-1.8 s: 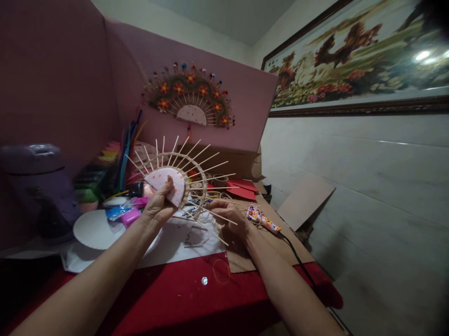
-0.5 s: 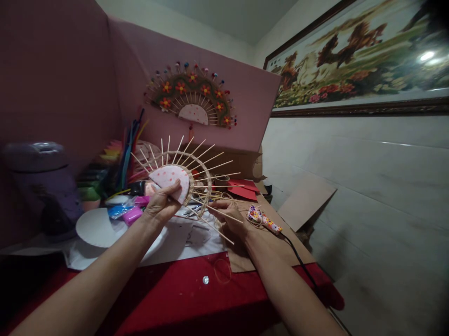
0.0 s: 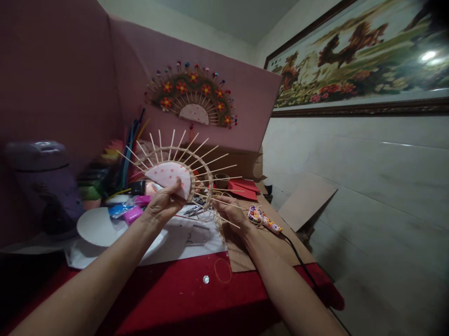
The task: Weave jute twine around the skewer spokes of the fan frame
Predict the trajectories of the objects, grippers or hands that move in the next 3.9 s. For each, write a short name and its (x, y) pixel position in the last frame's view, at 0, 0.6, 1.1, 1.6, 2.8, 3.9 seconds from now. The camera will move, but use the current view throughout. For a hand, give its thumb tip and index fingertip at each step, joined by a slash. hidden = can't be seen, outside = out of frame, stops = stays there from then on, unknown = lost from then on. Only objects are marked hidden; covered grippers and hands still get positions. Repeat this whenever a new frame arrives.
skewer fan frame with polka-dot center: (174, 170) (164, 165) (159, 163) (168, 150) (180, 153) (194, 157)
jute twine: (216, 205) (215, 200) (218, 202) (214, 196) (215, 193) (225, 197)
left hand: (181, 181)/(175, 170) (176, 179)/(179, 172) (178, 179)/(174, 168) (187, 163)/(185, 155) (190, 163)/(193, 157) (202, 166)/(205, 163)
right hand: (212, 202)/(209, 200) (214, 202)/(214, 203) (218, 199)/(220, 202) (215, 200)/(211, 196) (217, 197)/(213, 192) (229, 187)/(226, 186)

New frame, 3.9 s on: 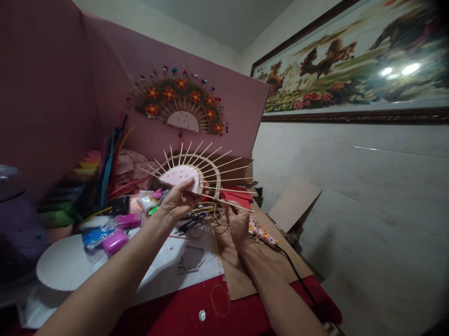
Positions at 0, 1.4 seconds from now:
left hand: (194, 181)/(197, 177) (204, 178)/(203, 177)

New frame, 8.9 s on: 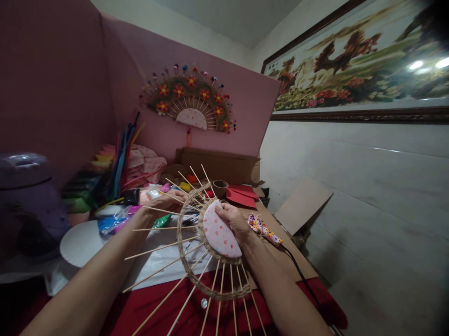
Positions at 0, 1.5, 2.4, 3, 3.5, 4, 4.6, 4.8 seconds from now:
skewer fan frame with polka-dot center: (214, 238) (222, 254) (221, 254) (221, 256) (221, 256) (220, 255) (219, 250) (219, 250)
jute twine: (189, 198) (200, 204) (198, 199) (196, 197) (197, 199) (197, 199) (198, 192) (198, 192)
left hand: (189, 205)/(187, 203) (200, 218)/(198, 217) (195, 204)/(191, 205) (193, 197)/(190, 200) (194, 199)/(191, 202) (193, 199)/(191, 201) (187, 193)/(195, 189) (185, 191)/(194, 188)
right hand: (216, 207)/(216, 210) (217, 207)/(223, 197) (218, 207)/(224, 194) (218, 208)/(216, 195) (218, 208)/(217, 199) (218, 206)/(224, 195) (222, 204)/(229, 195) (222, 204)/(229, 196)

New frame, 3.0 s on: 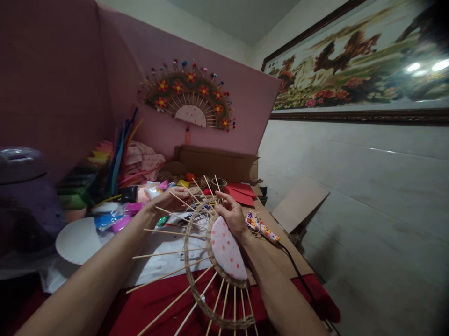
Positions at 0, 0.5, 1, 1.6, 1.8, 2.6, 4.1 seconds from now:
skewer fan frame with polka-dot center: (219, 253) (219, 254) (218, 252) (217, 247) (217, 247) (212, 235) (213, 235)
jute twine: (194, 195) (195, 196) (195, 196) (197, 190) (196, 190) (182, 185) (177, 179)
left hand: (191, 195)/(189, 198) (192, 196)/(190, 199) (192, 197)/(189, 199) (185, 190)/(193, 186) (184, 188)/(192, 185) (172, 177)/(182, 182) (170, 178)/(169, 173)
right hand: (216, 206)/(215, 193) (217, 205)/(215, 196) (217, 204)/(222, 193) (221, 201)/(227, 193) (221, 202)/(227, 194) (213, 208)/(214, 207) (212, 210)/(214, 208)

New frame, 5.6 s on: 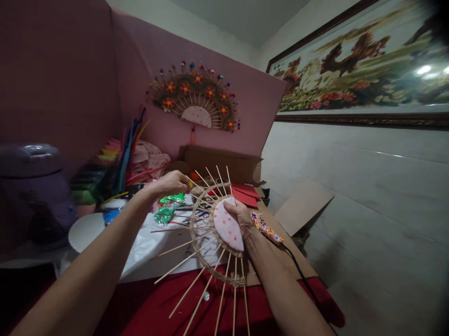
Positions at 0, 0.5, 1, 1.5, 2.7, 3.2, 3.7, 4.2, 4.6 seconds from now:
skewer fan frame with polka-dot center: (221, 228) (221, 228) (223, 226) (222, 227) (227, 223) (243, 213) (251, 210) (226, 223) (223, 225)
jute twine: (192, 186) (193, 182) (185, 180) (182, 172) (190, 199) (188, 171) (185, 187) (209, 181) (204, 186)
left hand: (185, 190)/(189, 194) (186, 184)/(190, 187) (178, 180)/(181, 180) (177, 172)/(175, 173) (189, 208)/(188, 209) (170, 173)/(169, 179) (167, 181)/(162, 181) (210, 184)/(215, 175) (209, 188)/(211, 185)
right hand: (222, 204)/(225, 203) (223, 203)/(226, 202) (226, 201)/(228, 200) (225, 203)/(228, 201) (234, 198)/(235, 198) (252, 192)/(251, 192) (263, 190)/(260, 191) (233, 200)/(233, 199) (229, 200)/(230, 200)

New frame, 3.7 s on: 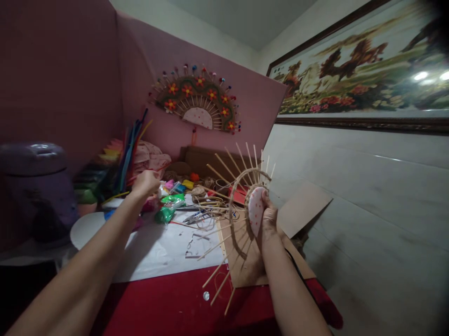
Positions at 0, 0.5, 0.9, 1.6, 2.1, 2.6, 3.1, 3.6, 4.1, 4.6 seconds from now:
skewer fan frame with polka-dot center: (251, 211) (227, 224) (224, 225) (223, 240) (222, 244) (220, 243) (205, 239) (211, 235) (217, 230) (218, 229)
jute twine: (186, 188) (210, 182) (205, 186) (211, 191) (215, 194) (214, 193) (201, 189) (198, 190) (192, 193) (181, 182)
left hand: (168, 182)/(164, 181) (211, 184)/(216, 176) (210, 189)/(212, 186) (210, 193)/(214, 188) (213, 197)/(217, 192) (211, 197)/(215, 193) (198, 193)/(201, 189) (197, 195)/(202, 192) (192, 197)/(194, 196) (179, 181)/(179, 184)
right hand: (263, 191)/(260, 192) (233, 201)/(234, 200) (230, 201)/(231, 200) (227, 195)/(232, 181) (227, 197)/(227, 191) (231, 195)/(237, 187) (215, 215)/(214, 214) (218, 206)/(219, 209) (225, 203)/(225, 205) (225, 203)/(225, 204)

